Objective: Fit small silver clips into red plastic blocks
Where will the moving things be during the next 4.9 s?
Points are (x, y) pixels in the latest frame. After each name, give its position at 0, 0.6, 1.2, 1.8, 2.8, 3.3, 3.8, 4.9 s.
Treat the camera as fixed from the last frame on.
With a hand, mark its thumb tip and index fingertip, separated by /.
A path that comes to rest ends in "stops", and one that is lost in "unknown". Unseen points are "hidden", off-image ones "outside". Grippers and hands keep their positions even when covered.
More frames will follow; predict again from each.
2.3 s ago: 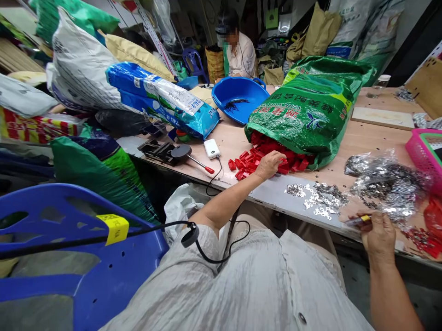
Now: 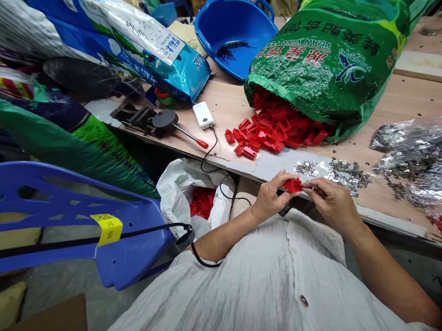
small metal pick tool with yellow band: (315, 188) (326, 187) (315, 194) (319, 195) (308, 169) (306, 167) (314, 166) (318, 179)
red plastic block: (293, 186) (293, 188) (295, 202) (299, 198) (285, 180) (285, 181) (285, 178) (290, 179)
left hand: (301, 194)/(299, 180) (300, 196)/(297, 182) (303, 209)/(306, 198) (304, 207)/(299, 192) (289, 186)/(284, 174) (290, 185)/(285, 174) (290, 183)/(286, 167) (292, 180)/(291, 166)
right hand: (307, 189)/(302, 188) (310, 187)/(309, 187) (303, 197)/(306, 195) (312, 199)/(309, 194) (307, 172)/(306, 173) (304, 172)/(305, 171) (307, 171)/(306, 169) (305, 181)/(305, 179)

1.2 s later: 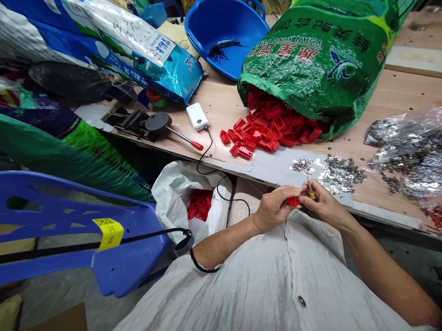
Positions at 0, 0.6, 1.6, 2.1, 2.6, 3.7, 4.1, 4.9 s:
small metal pick tool with yellow band: (311, 192) (316, 193) (304, 167) (302, 165) (309, 164) (314, 177) (310, 180) (313, 175)
red plastic block: (292, 200) (296, 196) (281, 180) (281, 181) (281, 177) (286, 178) (286, 179) (285, 165)
left hand: (300, 207)/(302, 196) (301, 205)/(295, 191) (285, 185)/(280, 173) (286, 185)/(281, 173) (286, 182)/(282, 166) (287, 179)/(287, 165) (288, 181)/(288, 167) (287, 171)/(294, 160)
right hand: (299, 196)/(303, 194) (309, 197)/(306, 192) (304, 170)/(302, 171) (301, 170)/(301, 170) (302, 169)/(301, 167) (301, 179)/(301, 177) (296, 184)/(299, 182) (306, 177)/(304, 173)

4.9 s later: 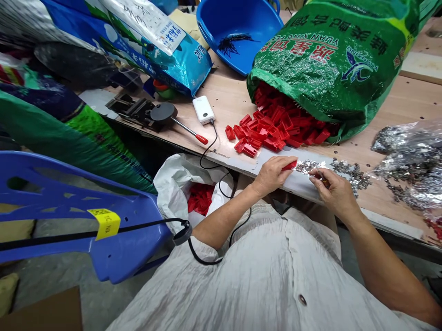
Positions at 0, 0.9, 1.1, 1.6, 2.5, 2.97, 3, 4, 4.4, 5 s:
small metal pick tool with yellow band: (318, 177) (293, 170) (302, 167) (307, 172) (300, 177) (296, 180) stops
red plastic block: (290, 165) (273, 164) (276, 166) (285, 172) stops
left hand: (292, 171)/(300, 161) (277, 170)/(272, 156) (281, 174)/(277, 160) (289, 181)/(288, 165) (287, 180)/(287, 169) (286, 181)/(295, 167) (287, 181)/(295, 167) (286, 180)/(293, 170) stops
right hand: (311, 179)/(309, 175) (291, 172)/(290, 173) (290, 172)/(293, 172) (293, 176)/(297, 174) (299, 179)/(292, 172) (297, 182)/(292, 178) (297, 183)/(292, 178) stops

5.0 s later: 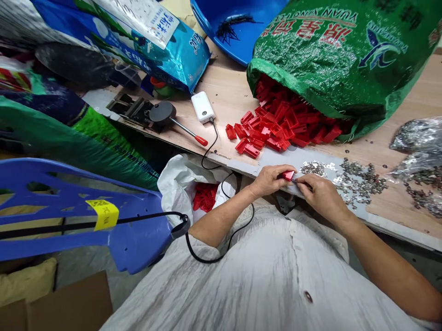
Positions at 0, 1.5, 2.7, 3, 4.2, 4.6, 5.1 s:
small metal pick tool with yellow band: (298, 183) (297, 184) (300, 183) (317, 188) (351, 167) (361, 170) (327, 194)
red plastic block: (288, 175) (269, 192) hidden hidden hidden hidden hidden
red plastic block: (252, 151) (252, 151) (282, 177) (286, 180) (294, 192) stops
left hand: (291, 184)/(297, 174) (267, 187)/(262, 191) (288, 192)/(285, 173) (294, 194)/(290, 180) (302, 196)/(305, 185) (308, 204)/(302, 189) (309, 206)/(301, 189)
right hand: (300, 184)/(294, 183) (292, 182)/(283, 177) (288, 185)/(288, 187) (311, 189)/(306, 183) (345, 167)/(343, 167) (344, 173)/(344, 173) (316, 198)/(318, 199)

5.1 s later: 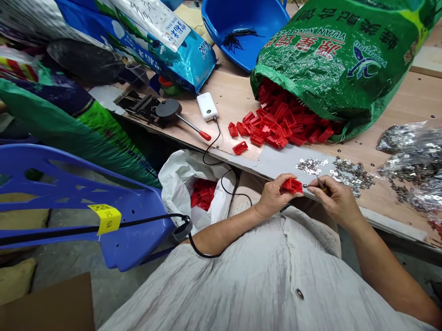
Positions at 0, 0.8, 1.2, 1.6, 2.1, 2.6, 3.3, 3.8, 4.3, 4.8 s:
small metal pick tool with yellow band: (320, 184) (315, 182) (312, 189) (314, 188) (318, 187) (317, 182) (336, 165) (324, 161) (322, 162) (322, 165)
red plastic block: (292, 186) (294, 186) (295, 190) (296, 191) (295, 195) (296, 182) (287, 178) stops
left hand: (303, 195)/(297, 180) (291, 179)/(302, 177) (294, 181)/(303, 184) (296, 182)/(304, 181) (298, 186)/(305, 184) (294, 175)/(300, 173) (291, 183)/(290, 169) (291, 182)/(288, 167) stops
right hand: (310, 188)/(312, 189) (311, 184)/(308, 183) (307, 188)/(302, 187) (308, 189)/(302, 188) (302, 190)/(308, 190) (302, 184)/(310, 184) (331, 167)/(328, 166) (321, 161)/(317, 160) stops

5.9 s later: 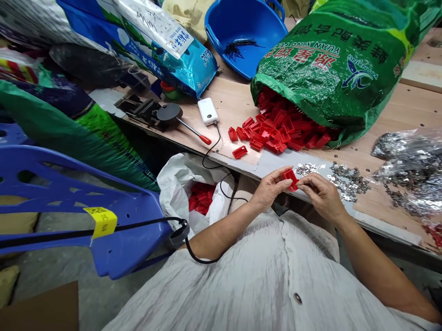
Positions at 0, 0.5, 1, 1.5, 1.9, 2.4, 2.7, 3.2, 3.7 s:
small metal pick tool with yellow band: (305, 184) (308, 185) (302, 189) (310, 183) (308, 182) (303, 189) (302, 193) (306, 172) (303, 169)
red plastic block: (290, 179) (292, 181) (289, 180) (284, 179) (284, 180) (288, 188) (286, 189) (280, 180) (279, 178)
left hand: (293, 181)/(294, 167) (295, 185)/(295, 171) (293, 185)/(292, 172) (287, 177)/(284, 171) (281, 172)/(281, 174) (286, 179)/(279, 185) (287, 184)/(279, 188) (283, 181)/(276, 172) (283, 181)/(279, 168)
right hand: (301, 185)/(298, 187) (300, 190)/(301, 185) (299, 192)/(292, 189) (304, 184)/(300, 184) (300, 184)/(297, 175) (292, 193)/(292, 186) (292, 195)/(292, 186) (304, 174)/(301, 172) (300, 171)/(299, 171)

